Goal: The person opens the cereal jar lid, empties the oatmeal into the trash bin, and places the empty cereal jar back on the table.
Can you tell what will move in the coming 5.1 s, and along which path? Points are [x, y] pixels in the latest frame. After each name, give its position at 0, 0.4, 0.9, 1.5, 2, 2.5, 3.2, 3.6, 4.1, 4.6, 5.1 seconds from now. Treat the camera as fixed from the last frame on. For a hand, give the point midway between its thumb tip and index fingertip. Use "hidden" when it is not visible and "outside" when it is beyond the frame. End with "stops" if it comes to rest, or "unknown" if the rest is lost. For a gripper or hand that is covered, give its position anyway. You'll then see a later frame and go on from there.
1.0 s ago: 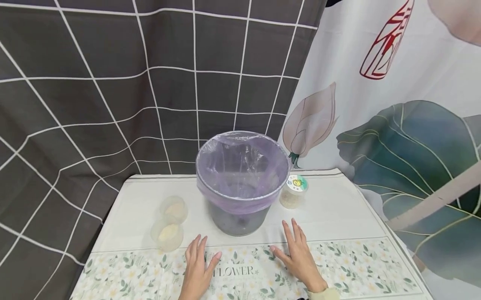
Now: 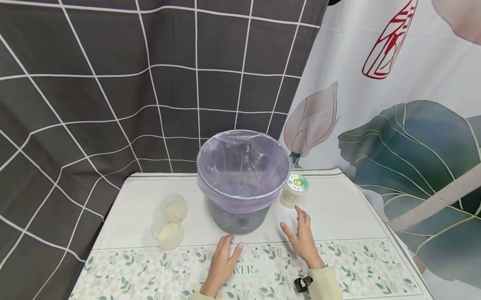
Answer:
clear plastic oatmeal jar: [294, 193] [294, 193] [294, 193] [294, 193] [293, 193] [293, 196] [289, 211] [284, 224] [274, 235] [256, 246] [247, 249]
round jar lid with cartoon label: [298, 182] [298, 182] [298, 182] [298, 183] [298, 183] [296, 186] [298, 202] [298, 214] [288, 227] [275, 240] [269, 244]
left hand: [241, 240] [249, 240] [259, 237] [269, 233] [271, 234] [272, 231] [272, 233] [273, 237] [268, 245] [254, 249] [245, 253]
right hand: [293, 216] [298, 207] [303, 198] [305, 193] [303, 188] [301, 192] [300, 208] [300, 221] [290, 231] [275, 241] [266, 242]

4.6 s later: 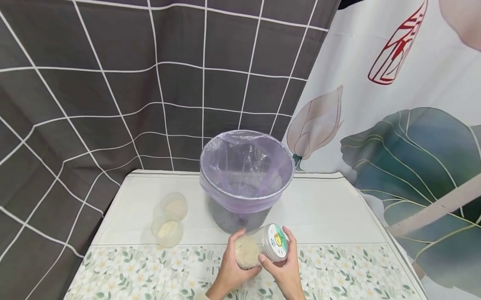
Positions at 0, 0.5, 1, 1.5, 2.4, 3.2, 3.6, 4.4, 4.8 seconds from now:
clear plastic oatmeal jar: [258, 247] [248, 250] [244, 250] stops
round jar lid with cartoon label: [277, 242] [271, 246] [265, 247] [267, 250] [267, 249] [264, 246] [263, 245] [264, 248] [263, 250]
left hand: [255, 250] [246, 254] [241, 255] [242, 256] [242, 254] [242, 251] [241, 250] stops
right hand: [276, 242] [268, 243] [264, 241] [266, 238] [266, 239] [265, 240] [264, 241] [263, 245] [263, 247]

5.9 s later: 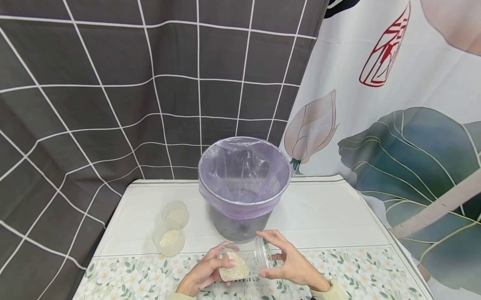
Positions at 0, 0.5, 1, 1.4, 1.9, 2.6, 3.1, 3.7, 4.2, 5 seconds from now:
round jar lid with cartoon label: [262, 254] [262, 255] [266, 259] [266, 259] [264, 259] [264, 256] [263, 254] [262, 255] [265, 257] [269, 264]
right hand: [263, 252] [262, 248] [265, 245] [267, 245] [266, 246] [266, 246] [265, 248] [265, 251] [269, 244] [270, 246]

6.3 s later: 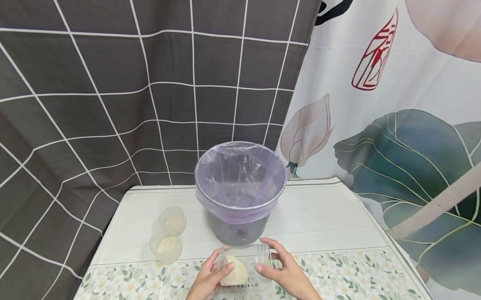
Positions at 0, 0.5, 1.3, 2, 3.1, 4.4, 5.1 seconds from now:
clear plastic oatmeal jar: [241, 265] [239, 265] [238, 262] [236, 260] [235, 257] [231, 258] [226, 258]
round jar lid with cartoon label: [264, 261] [263, 260] [270, 257] [282, 256] [292, 261] [298, 263] [300, 264]
left hand: [232, 257] [231, 256] [227, 254] [225, 254] [224, 259] [224, 268] [224, 268]
right hand: [264, 253] [262, 254] [270, 252] [276, 253] [290, 261] [296, 264] [299, 256]

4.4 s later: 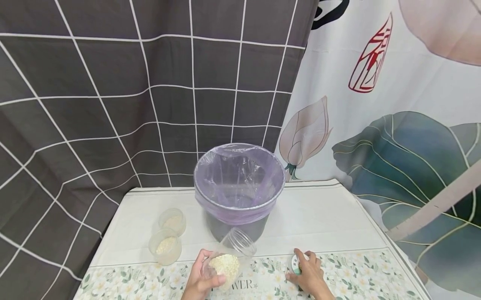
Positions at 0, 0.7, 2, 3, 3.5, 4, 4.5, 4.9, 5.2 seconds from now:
clear plastic oatmeal jar: [229, 258] [225, 259] [223, 256] [220, 255] [220, 251] [217, 248] [215, 246] [209, 243] [206, 239]
left hand: [222, 268] [222, 269] [221, 263] [223, 260] [223, 257] [222, 255] [219, 253] [213, 250] [209, 246]
right hand: [295, 265] [298, 257] [303, 208] [297, 186] [295, 175] [293, 164] [287, 155] [274, 157] [272, 159]

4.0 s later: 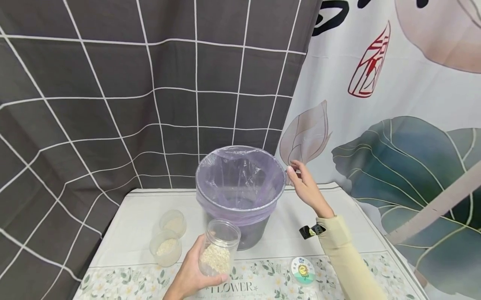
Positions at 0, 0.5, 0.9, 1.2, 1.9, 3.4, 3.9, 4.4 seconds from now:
clear plastic oatmeal jar: [219, 248] [216, 246] [211, 243] [207, 239] [201, 235] [202, 205] [205, 189] [203, 179]
left hand: [223, 255] [220, 253] [215, 251] [211, 246] [204, 242] [201, 208] [201, 192] [197, 181]
right hand: [293, 166] [288, 157] [275, 159] [273, 161] [279, 165] stops

